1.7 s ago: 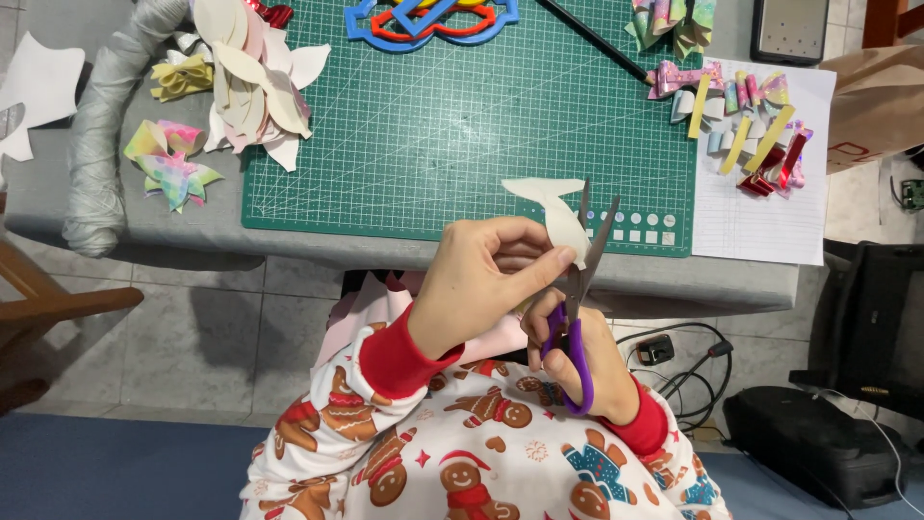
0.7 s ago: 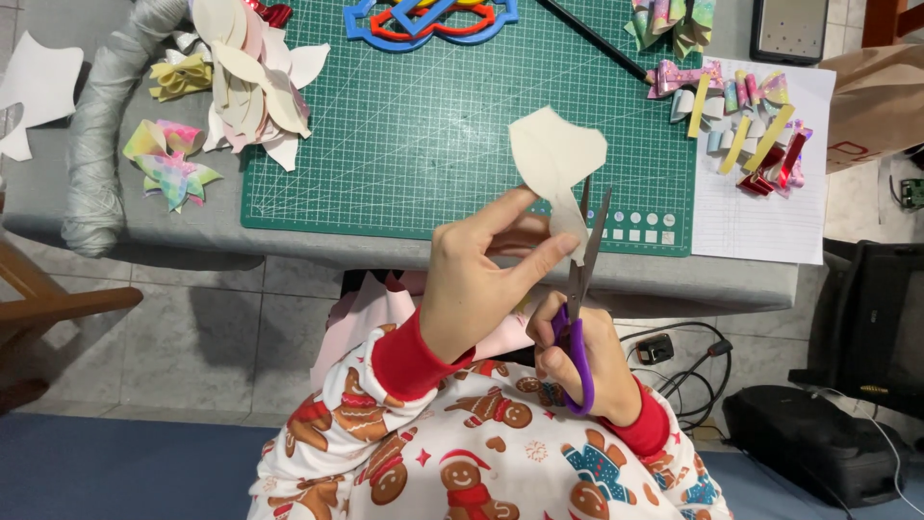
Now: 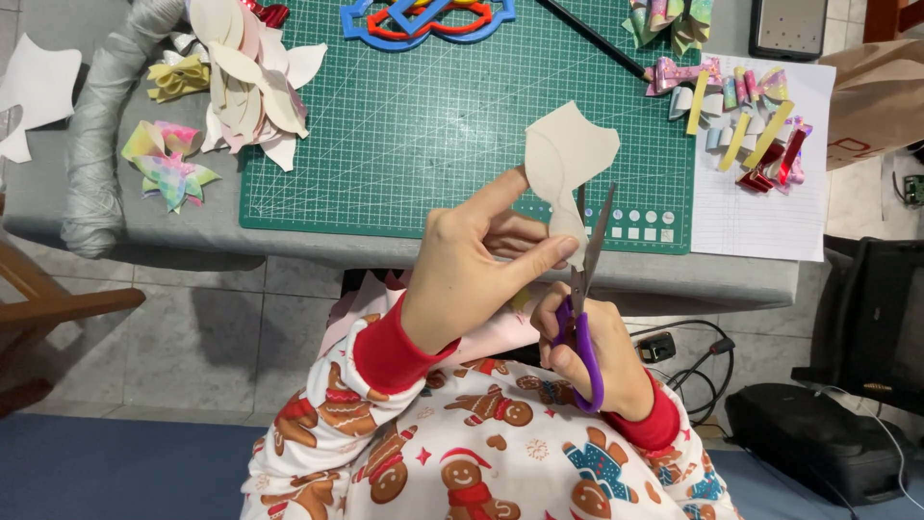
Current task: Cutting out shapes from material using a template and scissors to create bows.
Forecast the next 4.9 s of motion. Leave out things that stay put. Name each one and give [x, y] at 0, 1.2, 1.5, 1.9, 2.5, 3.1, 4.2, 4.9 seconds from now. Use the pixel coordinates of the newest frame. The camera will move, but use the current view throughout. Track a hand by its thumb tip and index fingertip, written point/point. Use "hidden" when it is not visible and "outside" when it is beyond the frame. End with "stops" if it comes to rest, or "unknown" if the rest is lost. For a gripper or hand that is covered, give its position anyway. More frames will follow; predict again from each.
purple-handled scissors: [577, 295] [586, 304] [587, 304] [585, 307] [586, 302] [590, 308] stops
cream bow-shaped cutout: [567, 181] [578, 196] [578, 196] [574, 199] [583, 207] [584, 212] [591, 228] [582, 233]
left hand: [566, 254]/[560, 173] [567, 265]/[568, 176] [565, 266]/[564, 175] [561, 267]/[566, 173] [563, 267]/[574, 168] [556, 272]/[565, 177] [559, 275]/[584, 181] [547, 276]/[587, 190]
right hand: [550, 353]/[552, 342] [561, 362]/[563, 351] [559, 362]/[568, 355] [557, 368]/[569, 361] [567, 368]/[564, 353] [563, 375]/[582, 363] [565, 378]/[578, 360] [568, 383]/[592, 368]

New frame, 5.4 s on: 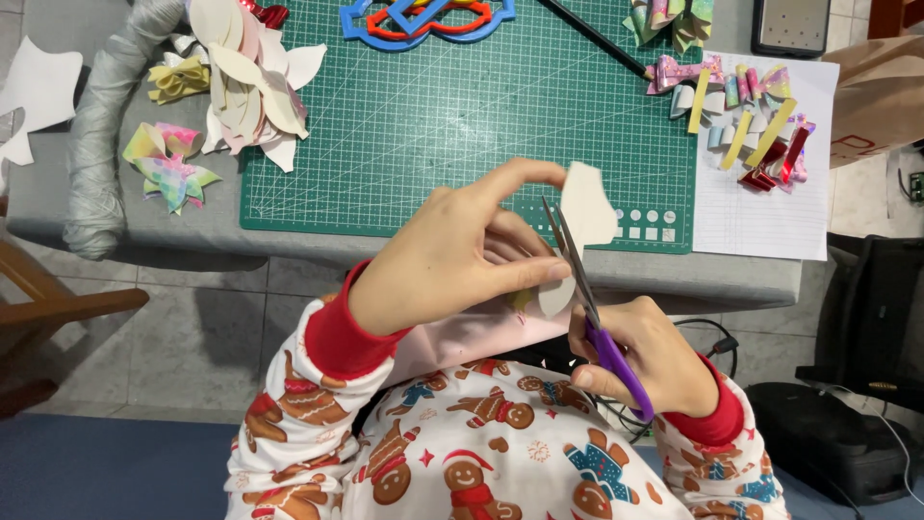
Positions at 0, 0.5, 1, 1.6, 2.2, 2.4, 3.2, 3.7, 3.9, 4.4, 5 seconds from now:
purple-handled scissors: [589, 308] [581, 304] [577, 293] [578, 289] [576, 289] [581, 292] stops
cream bow-shaped cutout: [579, 231] [581, 234] [584, 234] [582, 234] [586, 228] [590, 235] [586, 231] [588, 241] [587, 241] [584, 246] [581, 256]
left hand: [556, 280]/[562, 187] [553, 255]/[556, 248] [563, 259]/[562, 257] [563, 261]/[561, 258] [571, 235]/[564, 230] [574, 243]/[568, 237] [569, 240]/[564, 240] [567, 249]/[560, 246] [568, 247]/[558, 247] [565, 250]/[555, 244] [573, 251]/[566, 248]
right hand: [566, 380]/[597, 366] [544, 365]/[575, 358] [536, 354]/[541, 343] [538, 350]/[539, 334] [537, 349]/[547, 344] [550, 353]/[545, 337] [549, 345]/[546, 336] [556, 353]/[550, 330] [556, 348]/[553, 336] [556, 355]/[558, 352] [555, 352]/[555, 343]

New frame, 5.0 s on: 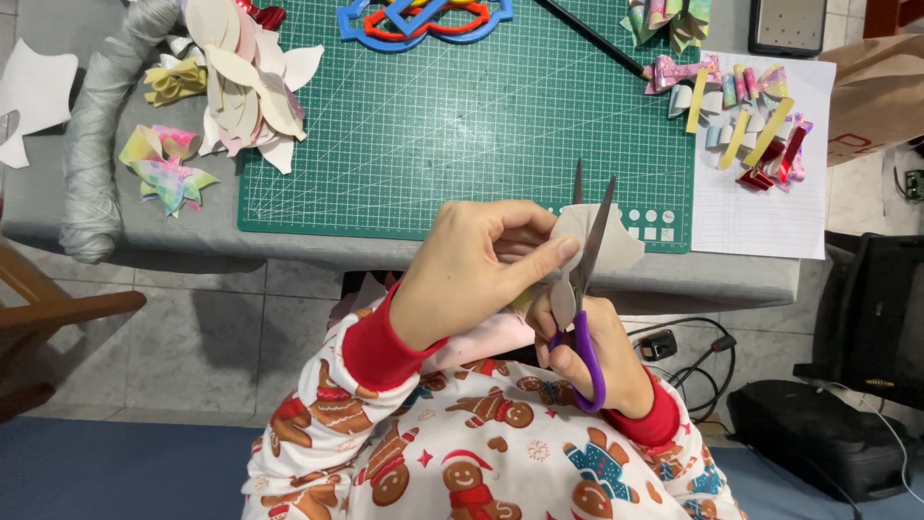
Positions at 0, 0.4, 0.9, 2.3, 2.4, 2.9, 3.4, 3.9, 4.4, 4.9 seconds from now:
purple-handled scissors: [579, 289] [582, 293] [585, 289] [586, 293] [586, 293] [589, 295] [588, 295] [573, 285] [566, 277] [687, 252]
cream bow-shaped cutout: [575, 256] [572, 261] [567, 272] [568, 268] [568, 268] [567, 272] [568, 272] [566, 268] [558, 274] [523, 219]
left hand: [566, 250]/[559, 248] [565, 251]/[562, 243] [570, 252]/[571, 247] [567, 259]/[574, 258] [567, 260]/[574, 259] [563, 261]/[562, 265] [563, 262]/[562, 265] [560, 256]/[559, 263] [550, 247]/[553, 268] [529, 187]/[528, 209]
right hand: [550, 351]/[551, 342] [551, 356]/[560, 348] [566, 352]/[556, 347] [567, 365]/[571, 347] [569, 366]/[571, 344] [564, 359]/[582, 350] [564, 359]/[580, 353] [541, 347]/[550, 347] [529, 334]/[537, 347] [669, 297]/[643, 310]

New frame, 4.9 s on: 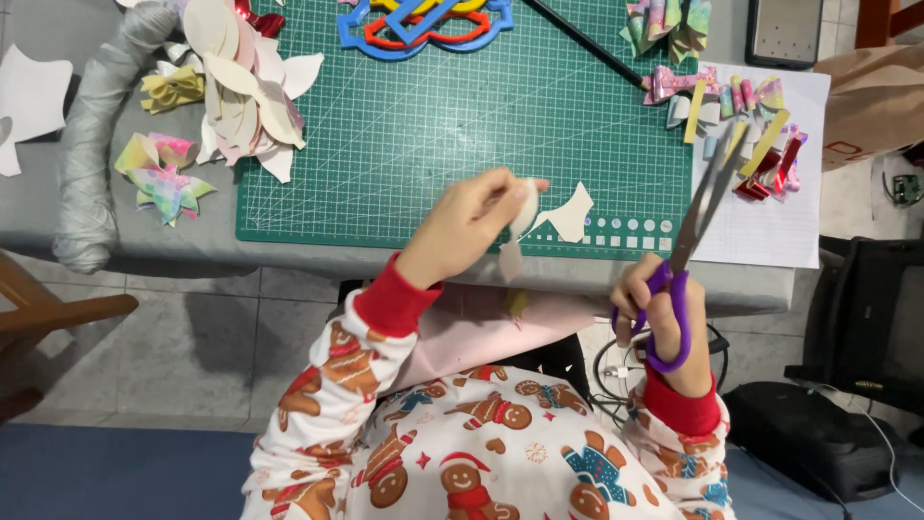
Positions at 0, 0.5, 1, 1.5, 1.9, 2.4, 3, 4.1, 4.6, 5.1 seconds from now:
purple-handled scissors: [683, 253] [676, 248] [667, 231] [674, 254] [706, 250] [705, 225] [685, 188] [659, 189] stops
cream bow-shaped cutout: [520, 220] [519, 279] [177, 19] [230, 67] stops
left hand: [527, 188]/[525, 210] [521, 266]/[520, 275] [160, 15]/[157, 9] [291, 220]/[297, 215] [443, 317]/[445, 304] [446, 326]/[448, 318] [467, 323]/[471, 315] unknown
right hand: [665, 296]/[639, 310] [640, 274]/[637, 295] [621, 267]/[623, 273] [622, 299]/[648, 259] [708, 312]/[722, 252] [718, 283]/[722, 228] [709, 246]/[702, 192] [606, 290]/[611, 274] [605, 275]/[614, 261] [645, 236]/[654, 197]

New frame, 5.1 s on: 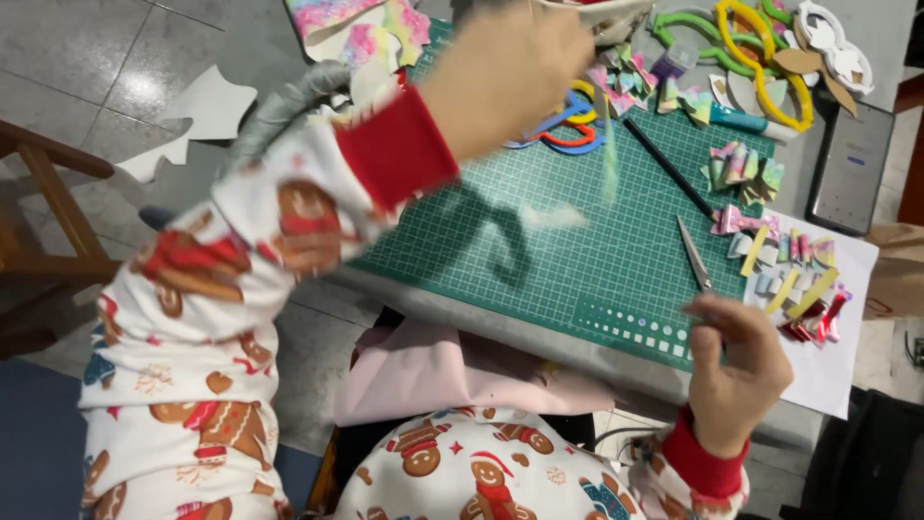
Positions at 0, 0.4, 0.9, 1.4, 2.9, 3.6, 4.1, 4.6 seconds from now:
scalloped strip of material: [606, 156] [555, 298] stops
blue rectangular template: [556, 116] [556, 116] [556, 116] [551, 106] [577, 300] stops
left hand: [561, 96]/[567, 85] [542, 273]/[520, 275] [489, 286]/[461, 238] [470, 353]/[469, 330] [571, 311]/[569, 272] [570, 307]/[568, 279] stops
right hand: [691, 330]/[703, 300] [612, 307]/[613, 259] [663, 246]/[663, 228] [583, 99]/[562, 78] [600, 322]/[628, 290] [599, 321]/[625, 296] [638, 275]/[644, 251] [691, 190]/[697, 167]

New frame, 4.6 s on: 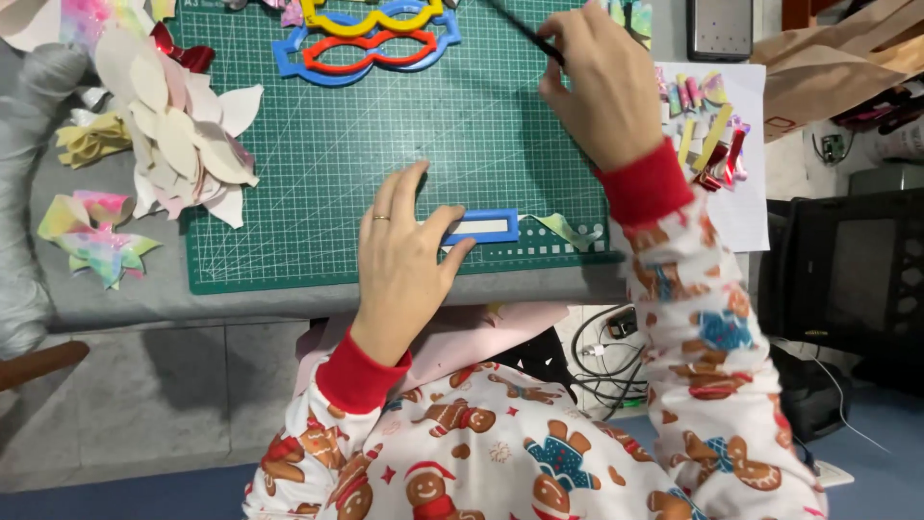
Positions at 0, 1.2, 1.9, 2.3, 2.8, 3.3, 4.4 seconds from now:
purple-handled scissors: [617, 184] [617, 184] [617, 184] [617, 184] [617, 184] [611, 176] [570, 231]
scalloped strip of material: [469, 227] [469, 227] [469, 227] [469, 227] [469, 227] [469, 227] [506, 245]
blue rectangular template: [476, 227] [478, 226] [461, 225] [473, 227] [476, 231] [436, 146] [432, 136]
black pencil: [530, 33] [592, 255] [527, 238] [569, 233] [527, 110] [488, 95] [488, 95]
left hand: [470, 244]/[458, 217] [475, 244]/[465, 218] [469, 248]/[461, 220] [473, 243]/[461, 222] [476, 242]/[462, 216] [439, 163]/[411, 132] [520, 251]/[522, 175]
right hand: [564, 59]/[558, 28] [536, 236]/[561, 235] [474, 240]/[493, 232] [522, 229]/[539, 225] [543, 163]/[553, 142] [645, 238]/[643, 209] [527, 281]/[561, 246]

